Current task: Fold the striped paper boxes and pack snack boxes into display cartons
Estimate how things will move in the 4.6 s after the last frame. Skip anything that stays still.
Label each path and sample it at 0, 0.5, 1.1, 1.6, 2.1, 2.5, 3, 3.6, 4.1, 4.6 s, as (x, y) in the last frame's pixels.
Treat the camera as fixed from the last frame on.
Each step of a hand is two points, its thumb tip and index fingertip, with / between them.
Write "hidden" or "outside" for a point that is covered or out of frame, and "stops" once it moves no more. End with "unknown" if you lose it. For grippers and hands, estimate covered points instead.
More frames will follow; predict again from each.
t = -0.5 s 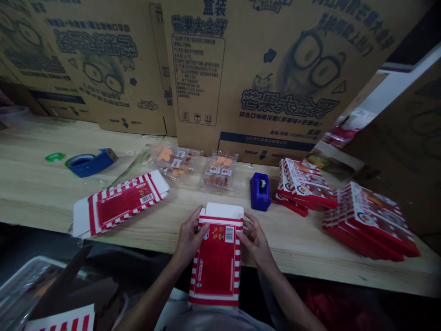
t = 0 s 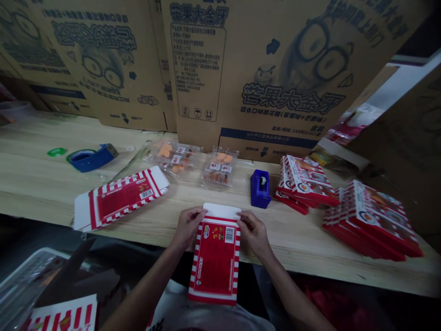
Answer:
red-and-white striped paper box: (216, 257) (218, 261) (218, 262) (220, 260) (218, 261) (217, 264) (217, 269) (220, 271) (198, 254) (189, 253)
left hand: (207, 213)/(209, 214) (210, 219)/(213, 220) (211, 221)/(214, 220) (210, 213)/(211, 219) (210, 222)/(206, 228) (210, 225)/(205, 232) (204, 239)/(210, 237) (206, 250)/(210, 247) (192, 215)/(193, 209) (193, 209)/(194, 211)
right hand: (239, 220)/(237, 212) (238, 222)/(234, 220) (235, 224)/(234, 220) (237, 217)/(241, 221) (237, 225)/(240, 232) (237, 228)/(241, 236) (238, 243)/(235, 243) (238, 247)/(237, 244) (266, 192)/(265, 196) unknown

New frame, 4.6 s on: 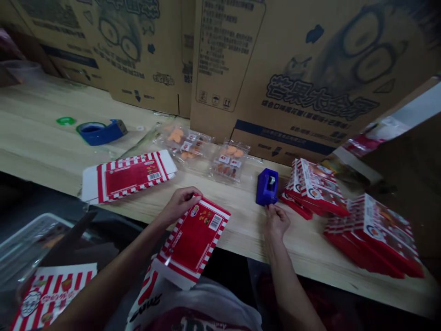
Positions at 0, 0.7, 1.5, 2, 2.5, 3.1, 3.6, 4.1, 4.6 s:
red-and-white striped paper box: (194, 239) (191, 252) (192, 221) (194, 221) (202, 209) (205, 213) (209, 214) (215, 211) (222, 253)
clear plastic snack tray: (229, 161) (229, 161) (229, 161) (236, 162) (265, 228) (256, 224) (252, 222) hidden hidden
left hand: (201, 198)/(201, 199) (223, 211)/(218, 214) (162, 205)/(157, 203) (185, 245)/(209, 209) (205, 227)/(213, 192) (210, 233)/(220, 200) (213, 239)/(223, 203) (224, 226)/(215, 188) (217, 231)/(211, 203)

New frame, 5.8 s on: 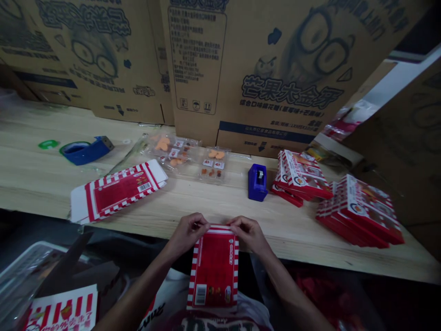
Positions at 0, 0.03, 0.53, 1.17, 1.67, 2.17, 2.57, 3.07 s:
left hand: (209, 227)/(207, 232) (209, 227)/(207, 231) (210, 222)/(208, 226) (214, 227)/(216, 227) (215, 226)/(212, 232) (212, 226)/(208, 230) (215, 228)/(212, 231) (221, 231)/(220, 233)
right hand: (232, 227)/(232, 230) (231, 228)/(232, 230) (231, 223)/(233, 226) (230, 236)/(232, 225) (264, 186)/(263, 190) (263, 197)/(256, 197) (263, 200)/(259, 204) (223, 233)/(229, 231)

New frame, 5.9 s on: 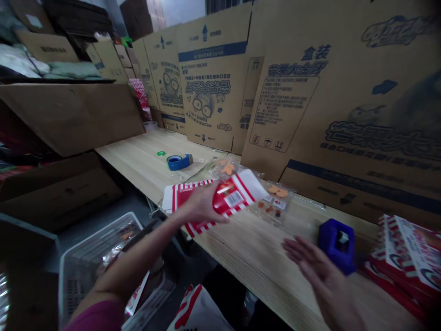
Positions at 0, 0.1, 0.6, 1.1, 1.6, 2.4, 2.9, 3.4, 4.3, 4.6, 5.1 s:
red-and-white striped paper box: (224, 200) (250, 222) (275, 273) (279, 270) (265, 293) (265, 298) (265, 301) (264, 306) (264, 310) stops
left hand: (228, 220)/(222, 182) (250, 249)/(241, 197) (276, 263)/(270, 246) (266, 274)/(266, 270) (265, 249)/(263, 231) (263, 244)/(261, 235) (262, 247)/(260, 248) (262, 254)/(264, 260) (262, 258)/(259, 263) (264, 256)/(257, 261) (269, 259)/(257, 258)

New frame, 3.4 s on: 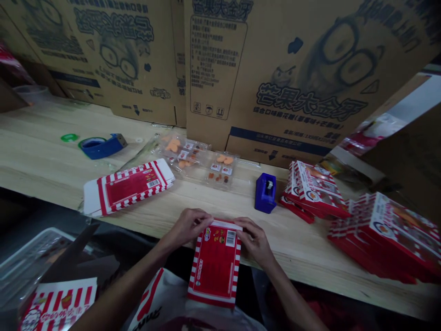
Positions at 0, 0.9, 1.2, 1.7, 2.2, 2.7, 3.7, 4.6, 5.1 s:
red-and-white striped paper box: (216, 262) (216, 265) (217, 264) (219, 264) (215, 264) (214, 255) (197, 257) (194, 232) (192, 224)
left hand: (211, 221)/(214, 224) (211, 224)/(210, 229) (213, 221)/(207, 228) (218, 222)/(207, 226) (208, 229)/(210, 228) (207, 219)/(206, 211) (229, 225)/(227, 221) (171, 201)/(167, 201) (182, 248)/(198, 207)
right hand: (238, 229)/(233, 224) (235, 227)/(240, 232) (233, 225)/(240, 230) (234, 226)/(240, 233) (248, 228)/(247, 223) (275, 197)/(272, 198) (236, 233)/(241, 239) (230, 177)/(230, 181) (239, 157)/(239, 159)

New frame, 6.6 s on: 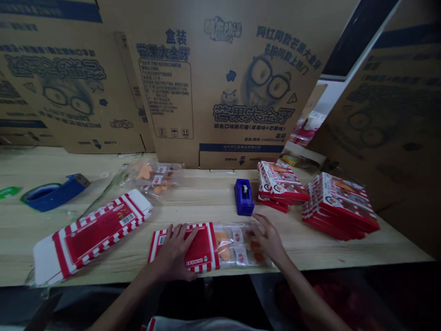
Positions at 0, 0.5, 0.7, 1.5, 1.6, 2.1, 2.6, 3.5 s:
red-and-white striped paper box: (186, 248) (193, 251) (191, 239) (217, 265) (215, 263) (212, 255) (211, 257) (213, 266)
left hand: (190, 277)/(197, 229) (200, 273)/(204, 229) (203, 256)/(193, 219) (207, 254)/(205, 247) (206, 249)/(203, 250) (199, 247)/(199, 242) unknown
right hand: (251, 226)/(248, 218) (223, 246)/(221, 233) (230, 240)/(238, 240) (230, 247)/(230, 250) (228, 246)/(230, 250) (229, 247)/(230, 244) (226, 248)/(230, 251) (226, 250)/(227, 250)

